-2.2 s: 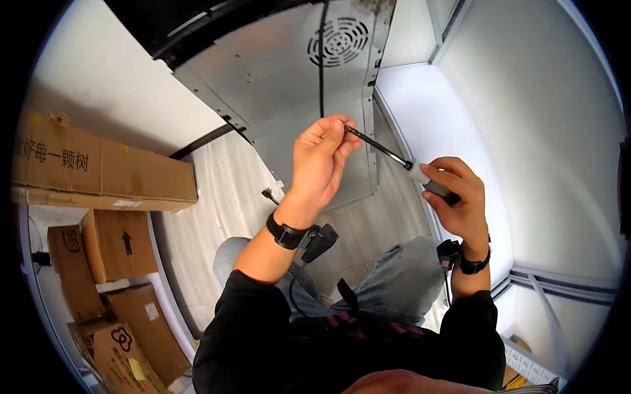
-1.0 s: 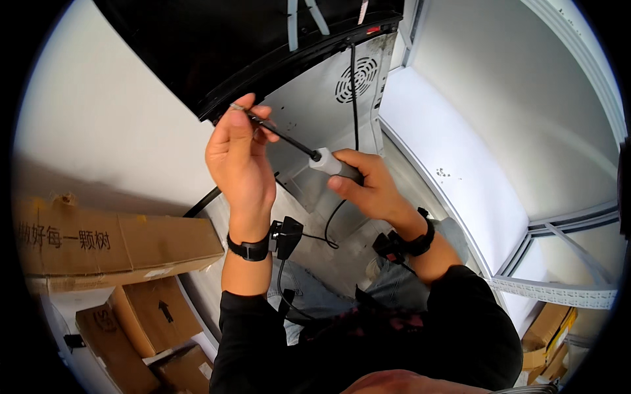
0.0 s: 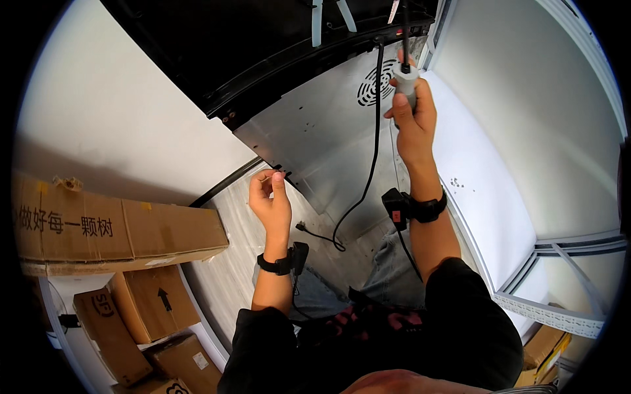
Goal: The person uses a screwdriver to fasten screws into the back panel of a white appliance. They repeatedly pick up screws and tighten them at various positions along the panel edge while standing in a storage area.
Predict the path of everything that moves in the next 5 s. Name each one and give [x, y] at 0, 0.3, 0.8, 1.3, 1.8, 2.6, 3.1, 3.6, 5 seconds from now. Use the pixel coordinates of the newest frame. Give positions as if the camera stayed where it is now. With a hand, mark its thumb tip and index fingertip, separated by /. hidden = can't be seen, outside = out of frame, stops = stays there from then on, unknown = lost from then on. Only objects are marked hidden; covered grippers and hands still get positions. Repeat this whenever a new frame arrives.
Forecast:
grey-handled screwdriver: [405, 77] [391, 75] [388, 68] [393, 67] [388, 68] [386, 66] [386, 66] [387, 65] [383, 178]
left hand: [277, 172]/[275, 173] [279, 172]/[278, 175] [265, 150]/[243, 148] [268, 139]/[250, 128] [270, 142]/[250, 130] [268, 119]/[230, 107] [274, 123]/[209, 118] [265, 137]/[280, 100] [252, 144]/[274, 99]
right hand: [397, 92]/[393, 73] [384, 90]/[381, 70] [382, 83]/[381, 63] [389, 78]/[379, 74] [381, 81]/[381, 58] [381, 81]/[383, 54] [380, 84]/[386, 52] [380, 81]/[386, 51] [381, 200]/[380, 174]

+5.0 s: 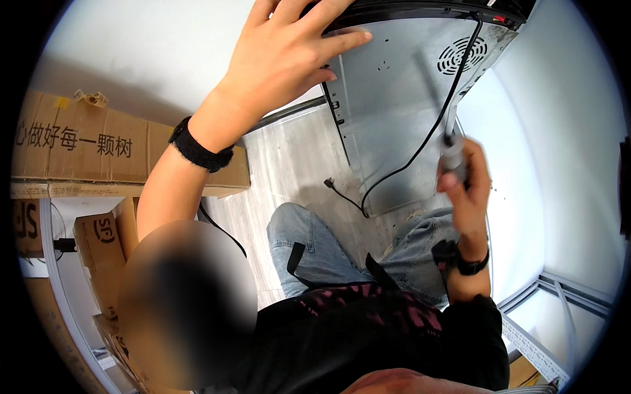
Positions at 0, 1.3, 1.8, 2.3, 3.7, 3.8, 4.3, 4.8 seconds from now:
grey-handled screwdriver: [452, 151] [392, 151] [383, 152] [380, 151] [380, 148] [383, 146] [380, 150] [377, 145]
left hand: [327, 75]/[368, 33] [332, 67]/[371, 34] [333, 61]/[371, 31] [332, 56]/[369, 33] [330, 53]/[367, 30] [329, 53]/[366, 31] [331, 64]/[378, 35] [327, 62]/[377, 37]
right hand: [446, 173]/[447, 147] [400, 181]/[414, 161] [389, 203]/[404, 187] [387, 213]/[417, 201] [393, 211]/[425, 190] [397, 211]/[431, 186] [394, 210]/[438, 191] [383, 214]/[427, 180]

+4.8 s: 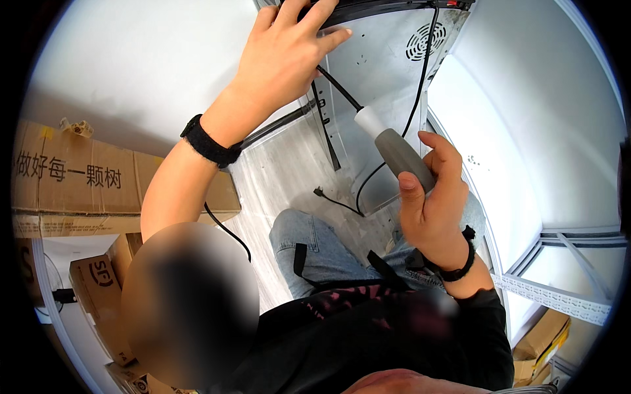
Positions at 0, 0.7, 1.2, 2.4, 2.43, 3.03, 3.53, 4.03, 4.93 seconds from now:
grey-handled screwdriver: [371, 122] [372, 116] [371, 120] [371, 112] [372, 112] [376, 110] [379, 109] [391, 113] [497, 90]
small silver screw: [317, 67] [318, 66] [318, 65] [319, 65] [320, 65] [322, 64] [325, 63] [337, 68] hidden
left hand: [311, 62]/[353, 34] [309, 60]/[353, 33] [307, 59]/[354, 33] [309, 63]/[356, 34] [309, 63]/[357, 33] [308, 66]/[353, 35] [303, 65]/[346, 34] [304, 66]/[342, 33] [460, 19]/[480, 1]
right hand: [389, 183]/[420, 143] [385, 179]/[405, 154] [390, 181]/[393, 155] [403, 174]/[402, 141] [401, 172]/[401, 142] [393, 169]/[418, 130] [396, 170]/[415, 124] [426, 158]/[441, 134] [508, 115]/[511, 110]

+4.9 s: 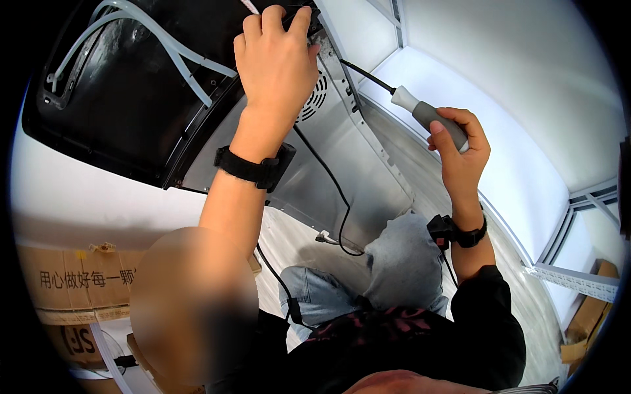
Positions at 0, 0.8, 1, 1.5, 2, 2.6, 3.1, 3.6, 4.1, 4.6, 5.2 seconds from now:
grey-handled screwdriver: [405, 99] [396, 92] [395, 91] [397, 92] [396, 90] [381, 85] [382, 80] [385, 80] [383, 79] [385, 79] [389, 80]
right hand: [433, 124]/[437, 113] [424, 116]/[429, 108] [424, 115]/[428, 107] [427, 113]/[429, 105] [424, 114]/[431, 103] [412, 120]/[433, 88] [416, 115]/[444, 78] [412, 107]/[441, 70] [404, 115]/[441, 79] [419, 103]/[440, 100] [433, 96]/[440, 103]

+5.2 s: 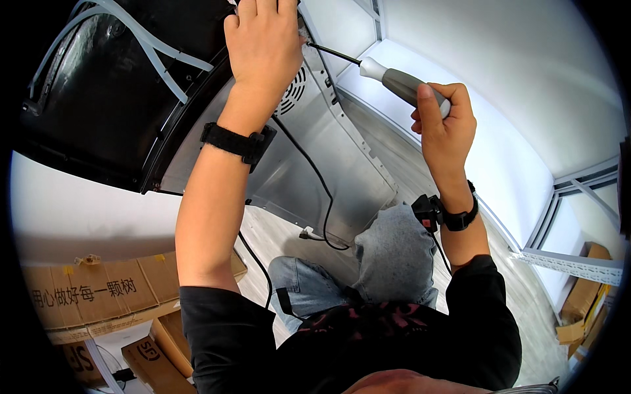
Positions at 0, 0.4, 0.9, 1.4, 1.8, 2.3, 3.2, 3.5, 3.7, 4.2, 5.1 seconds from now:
grey-handled screwdriver: [374, 70] [434, 70] [501, 117] [483, 129] [458, 144] [454, 144] [406, 125] [391, 106] [390, 115] [388, 138] [391, 128]
small silver screw: hidden hidden hidden hidden hidden hidden [398, 145] [380, 135] [352, 113] [321, 104] [329, 88]
left hand: [301, 33]/[295, 3] [300, 34]/[294, 6] [307, 39]/[302, 2] [403, 141]/[405, 135] [416, 169]/[415, 164] [415, 176]/[414, 172] [389, 145]/[397, 152] [369, 133]/[377, 135] [342, 115]/[351, 114] [310, 103]/[320, 101] [325, 88]/[335, 89]
right hand: [419, 85]/[426, 93] [488, 98]/[480, 106] [512, 158]/[497, 137] [471, 141]/[475, 141] [452, 152]/[456, 149] [450, 149]/[453, 146] [393, 149]/[398, 141] [382, 134]/[386, 122] [394, 145]/[392, 118] [402, 160]/[397, 139] [410, 151]/[405, 129]

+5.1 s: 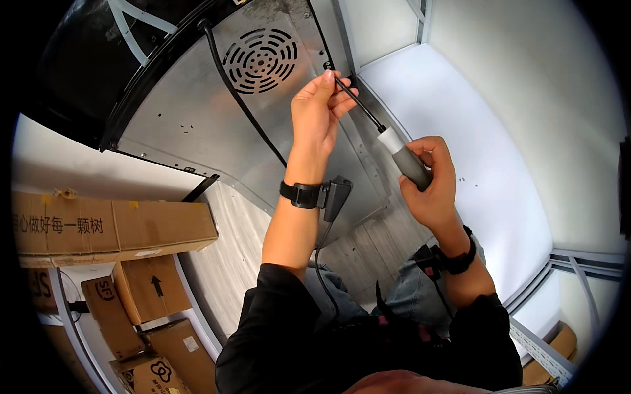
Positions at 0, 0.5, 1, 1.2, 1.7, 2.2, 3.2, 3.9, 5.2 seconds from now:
grey-handled screwdriver: [391, 141] [376, 118] [371, 114] [373, 110] [369, 109] [363, 108] [373, 98] [375, 103] [371, 106]
small silver screw: [332, 74] [322, 54] stops
left hand: [327, 73]/[339, 77] [320, 59]/[333, 57] [321, 58]/[333, 57] [320, 59]/[333, 56] [331, 62]/[343, 60] [331, 59]/[343, 65] [353, 73]/[367, 64] [368, 87]/[373, 73] [372, 97]/[383, 86]
right hand: [405, 174]/[407, 147] [390, 159]/[396, 135] [387, 155]/[391, 128] [390, 154]/[396, 128] [384, 158]/[404, 129] [380, 166]/[401, 133] [391, 146]/[426, 122] [396, 150]/[413, 119] [392, 152]/[407, 130]

